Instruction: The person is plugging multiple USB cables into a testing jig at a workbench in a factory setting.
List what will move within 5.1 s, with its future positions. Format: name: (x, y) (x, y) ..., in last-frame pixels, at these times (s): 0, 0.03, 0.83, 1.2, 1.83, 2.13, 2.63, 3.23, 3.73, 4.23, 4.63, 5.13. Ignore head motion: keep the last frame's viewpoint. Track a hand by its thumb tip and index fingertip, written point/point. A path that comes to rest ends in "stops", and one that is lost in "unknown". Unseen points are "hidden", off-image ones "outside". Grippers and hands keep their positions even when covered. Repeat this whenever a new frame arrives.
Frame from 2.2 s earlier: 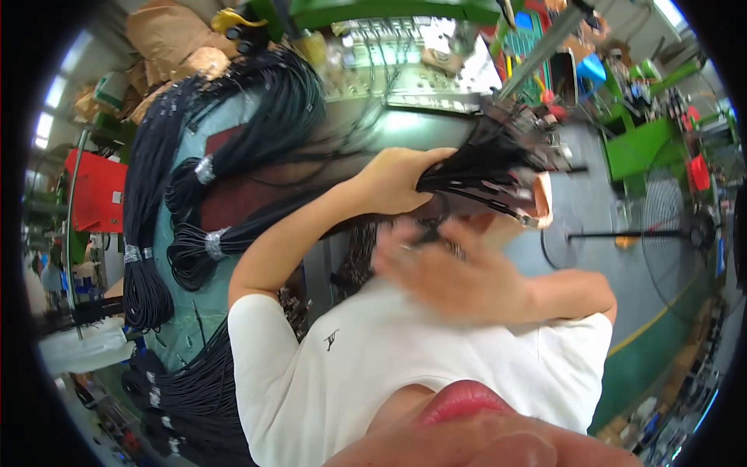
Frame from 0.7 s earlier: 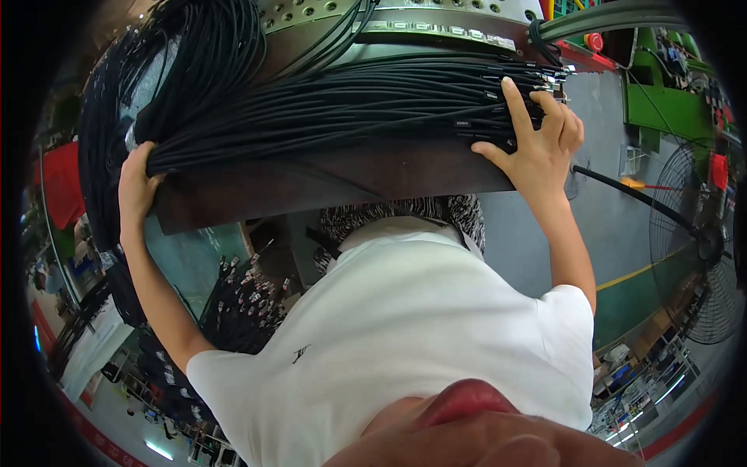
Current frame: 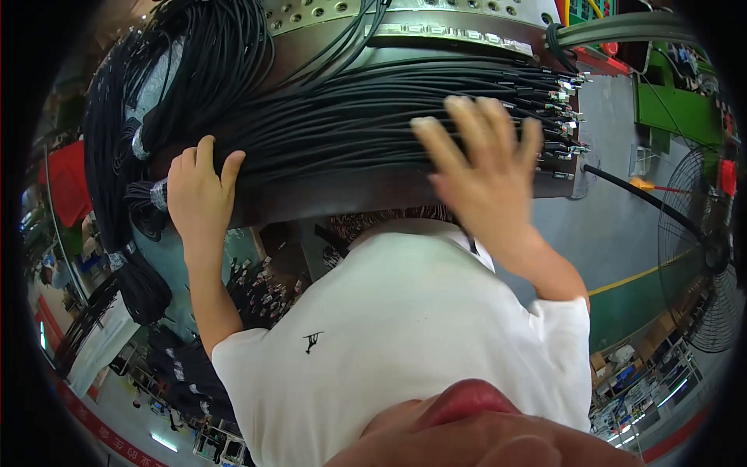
tied bundle of black USB cables: (362, 126) (360, 126) (314, 146) stops
slotted metal jig bar: (449, 35) (449, 35) (447, 28) (440, 29) (436, 20) (424, 19) (414, 75) stops
bunch of four black cables: hidden hidden hidden hidden hidden (499, 110) (418, 105) (361, 101) (387, 99) (392, 105) (387, 110) (408, 107)
left hand: (250, 147)/(212, 132) (249, 151)/(211, 136) (405, 78)/(398, 72) (401, 75)/(402, 57) (404, 84)/(397, 64) (517, 116)/(492, 125) (423, 132)/(438, 133) (350, 111)/(393, 106) (388, 125)/(409, 108) (393, 117)/(413, 109) (363, 112)/(404, 129) (394, 114)/(429, 134)
right hand: (426, 174)/(402, 126) (459, 173)/(451, 118) (473, 42)/(469, 16) (452, 36)/(449, 18) (441, 29)/(433, 8) (442, 27)/(431, 1) (473, 50)/(468, 31) (422, 84)/(401, 74) (392, 68)/(406, 82) (426, 72)/(417, 57) (435, 78)/(434, 67) (428, 78)/(430, 67)

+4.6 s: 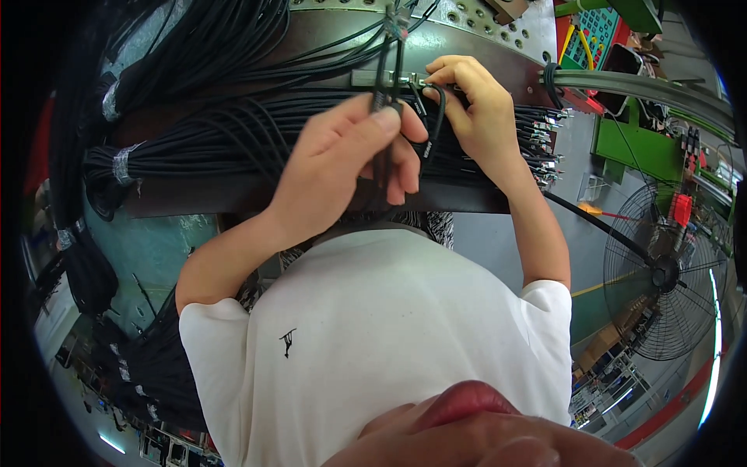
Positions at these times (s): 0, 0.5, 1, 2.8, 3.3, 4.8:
slotted metal jig bar: hidden hidden hidden hidden outside (407, 14)
bunch of four black cables: (368, 41) (368, 41) (368, 41) (414, 4) (229, 2) hidden
bunch of four black cables: (388, 111) (407, 112) (428, 123) (445, 148) (445, 148) outside
left hand: (384, 108)/(414, 133) (406, 117)/(429, 141) (429, 132)/(435, 160) outside (172, 11)/(161, 63) outside
right hand: (435, 90)/(438, 79) (429, 88)/(435, 78) (472, 92)/(467, 80) outside (405, 11)/(408, 26) outside

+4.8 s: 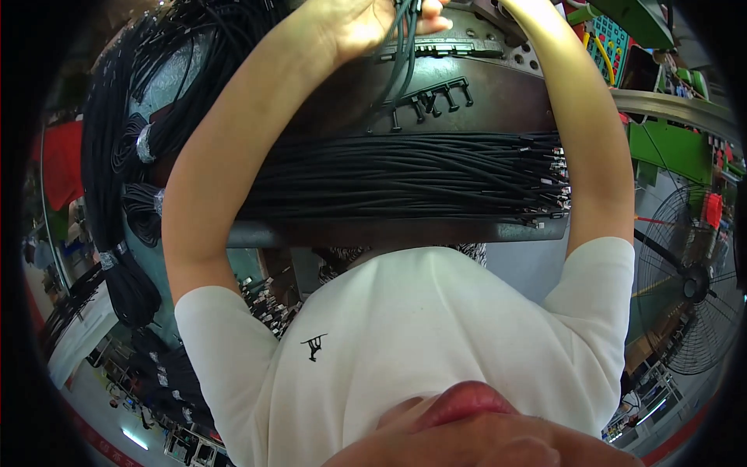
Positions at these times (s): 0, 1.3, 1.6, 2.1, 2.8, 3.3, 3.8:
bunch of four black cables: (405, 29) (412, 45) stops
left hand: outside outside outside (330, 241)/(354, 184) (304, 233)/(304, 220) (299, 223)/(299, 214) (483, 243)/(502, 185)
right hand: outside outside outside (533, 67)/(534, 30) (506, 219)/(516, 201) (507, 209)/(513, 195) (447, 81)/(443, 62)

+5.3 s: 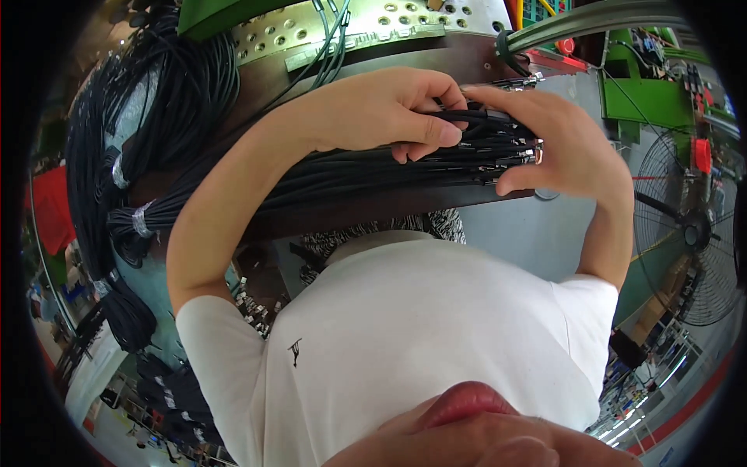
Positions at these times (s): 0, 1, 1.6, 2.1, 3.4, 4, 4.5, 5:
slotted metal jig bar: (364, 42) (364, 42) (348, 48) (373, 92) stops
bunch of four black cables: (455, 117) (522, 129) (376, 123) (373, 146) (367, 137) (391, 146) (396, 154) (415, 161)
left hand: (457, 139)/(453, 124) (512, 145)/(508, 125) (377, 125)/(403, 134) (369, 151)/(395, 163) (352, 130)/(392, 147) (217, 224)/(306, 215) (399, 184)/(429, 206) (401, 209)/(414, 214)
right hand: (501, 149)/(480, 104) (556, 152)/(556, 140) (391, 44)/(384, 27) (399, 91)/(394, 80) (392, 94)/(389, 83) (414, 89)/(419, 84) (436, 73)/(424, 52) (458, 74)/(433, 55)

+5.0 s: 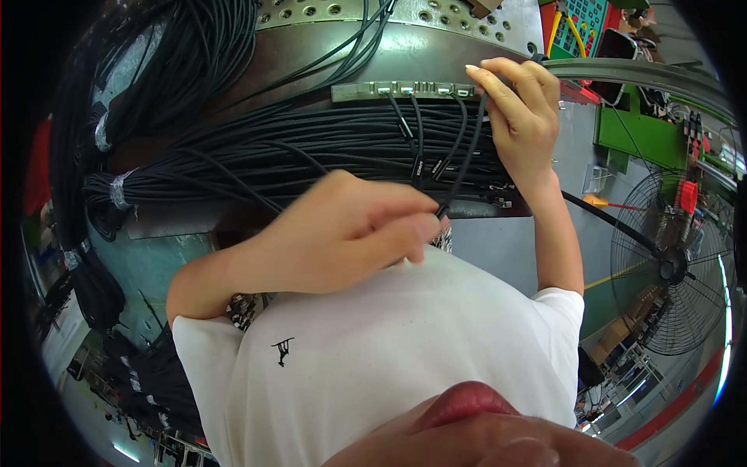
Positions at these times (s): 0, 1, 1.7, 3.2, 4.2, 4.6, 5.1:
slotted metal jig bar: hidden hidden outside (355, 24) stops
slotted metal jig bar: (409, 90) (409, 90) (409, 90) hidden outside outside hidden
bunch of four black cables: (371, 33) (399, 14) (304, 1) hidden hidden hidden hidden
bunch of four black cables: (434, 169) (437, 160) (437, 160) (374, 8) stops
left hand: (425, 222)/(430, 226) outside (308, 17)/(288, 65) outside outside (275, 232)/(272, 214) (270, 206)/(262, 188)
right hand: (489, 90)/(475, 67) outside (480, 5)/outside outside outside (536, 196)/(550, 181) (478, 204)/(486, 187)

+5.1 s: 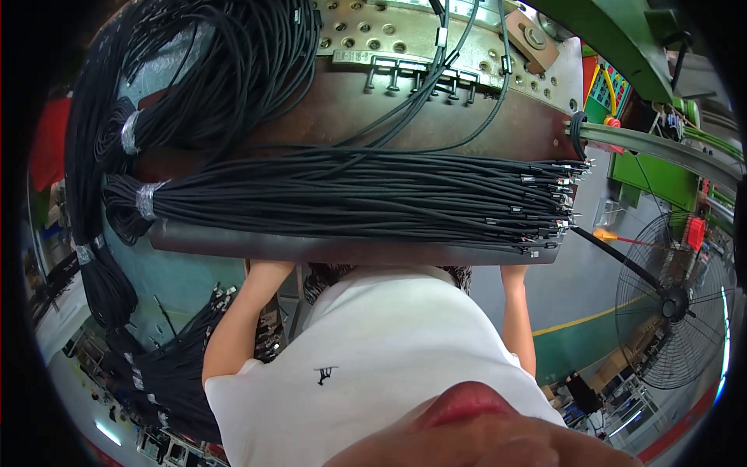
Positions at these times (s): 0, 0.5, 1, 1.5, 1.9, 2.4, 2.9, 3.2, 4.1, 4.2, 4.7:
slotted metal jig bar: (418, 67) (418, 67) (418, 67) (441, 68) (454, 82) (454, 82) (454, 82) (454, 82) (454, 82) (454, 82) (469, 146)
bunch of four black cables: hidden hidden hidden hidden hidden (371, 153) (576, 216) (508, 215) (421, 195) (419, 195) (428, 186)
black plastic comb-shaped runner: (420, 78) (420, 78) (414, 75) (451, 49) (598, 171) hidden hidden hidden hidden hidden hidden
left hand: (301, 227)/(293, 207) (304, 229)/(298, 212) (492, 237)/(495, 178) (403, 73)/(394, 50) (352, 154)/(355, 130) (379, 169)/(359, 155) (557, 230)/(540, 244) (495, 242)/(502, 239) (430, 208)/(439, 196) (424, 206)/(441, 196) (432, 202)/(454, 201)
right hand: (499, 240)/(509, 224) (509, 230)/(517, 215) (451, 99)/(457, 53) (480, 55)/(482, 64) (596, 182)/(608, 164) (493, 238)/(498, 222) (566, 258)/(557, 214) (547, 186)/(502, 175) (438, 190)/(422, 188) (468, 166)/(463, 166) (484, 150)/(492, 130)

